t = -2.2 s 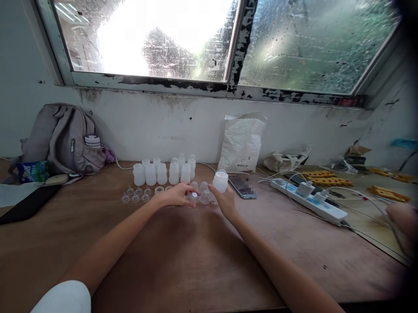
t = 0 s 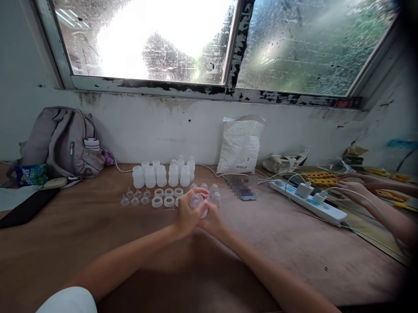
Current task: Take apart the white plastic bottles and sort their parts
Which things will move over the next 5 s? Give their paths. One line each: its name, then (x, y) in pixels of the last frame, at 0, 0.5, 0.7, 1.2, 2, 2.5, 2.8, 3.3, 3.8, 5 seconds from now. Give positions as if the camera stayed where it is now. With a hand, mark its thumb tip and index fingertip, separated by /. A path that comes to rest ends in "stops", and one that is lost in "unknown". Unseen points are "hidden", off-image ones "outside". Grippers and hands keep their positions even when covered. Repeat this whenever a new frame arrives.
white plastic bottle body: (199, 212) (192, 213) (194, 212) (190, 211) (189, 225) (184, 217) (192, 206) (177, 218) (177, 216) hidden
white screw ring: (197, 203) (188, 187) (187, 186) (169, 207) (168, 218) (161, 216) (158, 211) (162, 219) stops
clear silicone nipple: (195, 200) (187, 179) (185, 179) (162, 207) hidden hidden hidden (160, 219) stops
left hand: (207, 200)/(208, 196) (201, 183)/(202, 179) (203, 184)/(199, 178) (177, 213)/(176, 200) (168, 216)/(171, 212) (162, 206)/(159, 215) (160, 205)/(159, 204) (170, 225)/(171, 213) (166, 215)/(168, 214) (167, 221)/(166, 215)
right hand: (192, 219)/(192, 203) (203, 196)/(179, 220) (201, 198)/(182, 217) (196, 201)/(189, 215) (188, 213)/(184, 214) (184, 228)/(180, 210) (194, 204)/(190, 201) (181, 221)/(183, 200) (182, 218)/(183, 198) unknown

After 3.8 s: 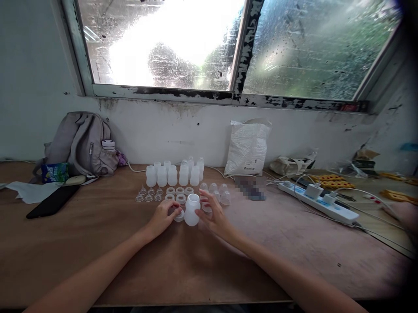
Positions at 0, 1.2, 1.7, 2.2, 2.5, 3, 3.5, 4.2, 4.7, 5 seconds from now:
white plastic bottle body: (192, 210) hidden hidden hidden hidden (180, 171) stops
left hand: (181, 209)/(183, 208) (182, 215)/(181, 210) (179, 216)/(177, 209) (178, 216)/(177, 208) (176, 222)/(177, 209) (180, 220)/(179, 209) (182, 223)/(182, 210) (183, 224)/(185, 212) (183, 220)/(185, 209) (183, 217)/(184, 208)

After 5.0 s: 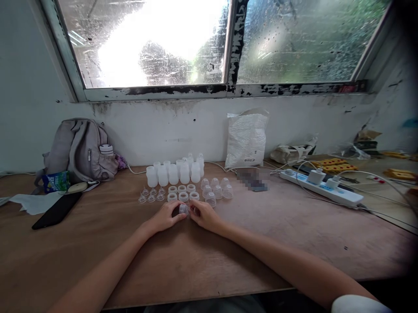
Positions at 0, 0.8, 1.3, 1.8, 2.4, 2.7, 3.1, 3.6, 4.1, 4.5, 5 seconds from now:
white screw ring: (183, 209) (171, 208) stops
clear silicone nipple: (187, 209) (191, 203) (184, 209) (147, 204) (140, 207) stops
white plastic bottle body: (184, 174) (184, 174) (184, 174) (184, 174) (184, 174) (184, 174) (184, 174) (185, 175) (167, 191) (169, 212) (169, 223)
clear dome cap: (184, 162) (184, 162) (184, 162) (184, 162) (184, 162) (184, 162) (184, 162) (185, 162) (172, 170) (165, 184) (175, 186)
white screw ring: hidden hidden hidden (183, 166) (183, 166) (183, 166) (183, 166) (185, 167) (170, 175) (165, 190) (172, 198)
clear silicone nipple: hidden hidden hidden hidden hidden hidden hidden hidden hidden (165, 184) (174, 190)
left hand: (186, 214)/(187, 205) (176, 212)/(170, 202) (186, 214)/(188, 205) (150, 207)/(150, 202) (143, 208)/(139, 206) (143, 208)/(139, 205) (145, 203)/(145, 200) (173, 207)/(176, 203) (170, 200)/(158, 184) (179, 216)/(178, 212) (169, 230)/(181, 223)
right hand: (191, 211)/(190, 211) (192, 206)/(191, 201) (191, 211)/(184, 206) (189, 213)/(181, 205) (190, 213)/(182, 207) (189, 213)/(182, 207) (188, 204)/(181, 200) (183, 163)/(184, 159) (167, 169)/(171, 167) (156, 189)/(161, 182) (170, 176)/(169, 171)

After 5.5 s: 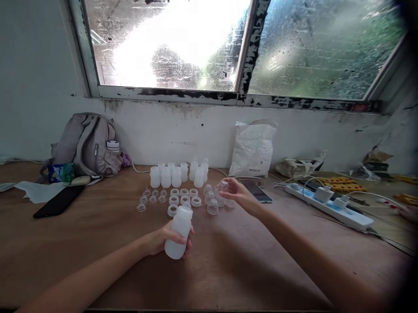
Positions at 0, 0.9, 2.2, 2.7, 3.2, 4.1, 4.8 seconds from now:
white plastic bottle body: (178, 237) (179, 236) (199, 236) (199, 223) (189, 227) (178, 220) (192, 218)
clear dome cap: (223, 188) (225, 208) (223, 205) stops
white screw ring: (185, 213) (186, 213) (205, 221) (205, 213) (197, 210) (183, 200) (208, 214)
clear silicone nipple: (187, 206) (188, 206) (208, 217) (207, 210) (200, 207) (185, 196) (212, 213)
left hand: (183, 244)/(192, 233) (186, 243)/(193, 233) (205, 254)/(205, 248) (204, 220)/(203, 227) (190, 227)/(187, 237) (189, 222)/(189, 219) (191, 215)/(189, 203)
right hand: (221, 194)/(220, 184) (223, 212)/(220, 196) (198, 224)/(201, 225) (200, 209)/(203, 215) (193, 202)/(188, 208) (182, 202)/(184, 204) (210, 209)/(207, 212)

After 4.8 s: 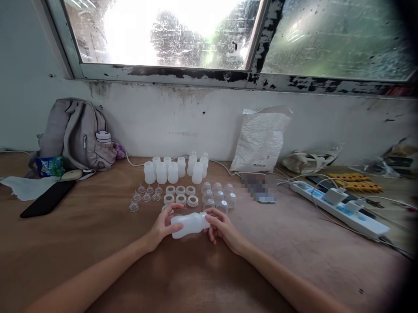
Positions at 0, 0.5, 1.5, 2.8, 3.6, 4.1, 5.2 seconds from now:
white plastic bottle body: (185, 226) (185, 224) (182, 225) (181, 222) (176, 211) (184, 217) (185, 175)
clear silicone nipple: (208, 220) (210, 223) (209, 224) (208, 221) (209, 218) (199, 225) (199, 225)
left hand: (183, 226)/(184, 208) (187, 228)/(183, 217) (181, 219)/(179, 220) (179, 213)/(179, 219) (169, 202)/(176, 209) (178, 212)/(181, 209) (175, 211)/(181, 212)
right hand: (206, 216)/(203, 217) (206, 216)/(205, 218) (208, 223)/(203, 215) (209, 217)/(206, 220) (209, 221)/(208, 212) (207, 222)/(205, 214) (186, 169)/(185, 170)

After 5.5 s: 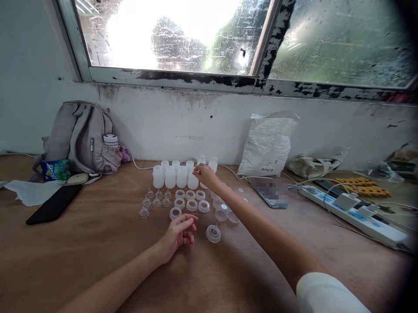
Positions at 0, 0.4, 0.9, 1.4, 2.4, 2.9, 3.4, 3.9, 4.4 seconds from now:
white screw ring: (213, 234) (213, 234) (212, 232) (205, 223) (206, 227) (209, 227) (206, 224) (181, 227) (183, 235)
clear silicone nipple: (214, 231) (214, 231) (215, 230) (210, 224) (211, 228) (213, 228) (214, 221) (205, 217) (180, 223)
left hand: (193, 219)/(197, 220) (192, 218)/(194, 219) (207, 234)/(204, 223) (212, 232)/(207, 218) (212, 235)/(209, 220) (215, 236)/(210, 223) (211, 230)/(206, 219) (182, 234)/(183, 228) (174, 234)/(177, 220)
right hand: (194, 173)/(193, 173) (195, 172)/(195, 169) (215, 232)/(214, 229) (211, 222)/(212, 220) (212, 227)/(212, 226) (216, 229)/(214, 226) (218, 216)/(216, 216) (208, 219)/(208, 216) (188, 227)/(184, 221)

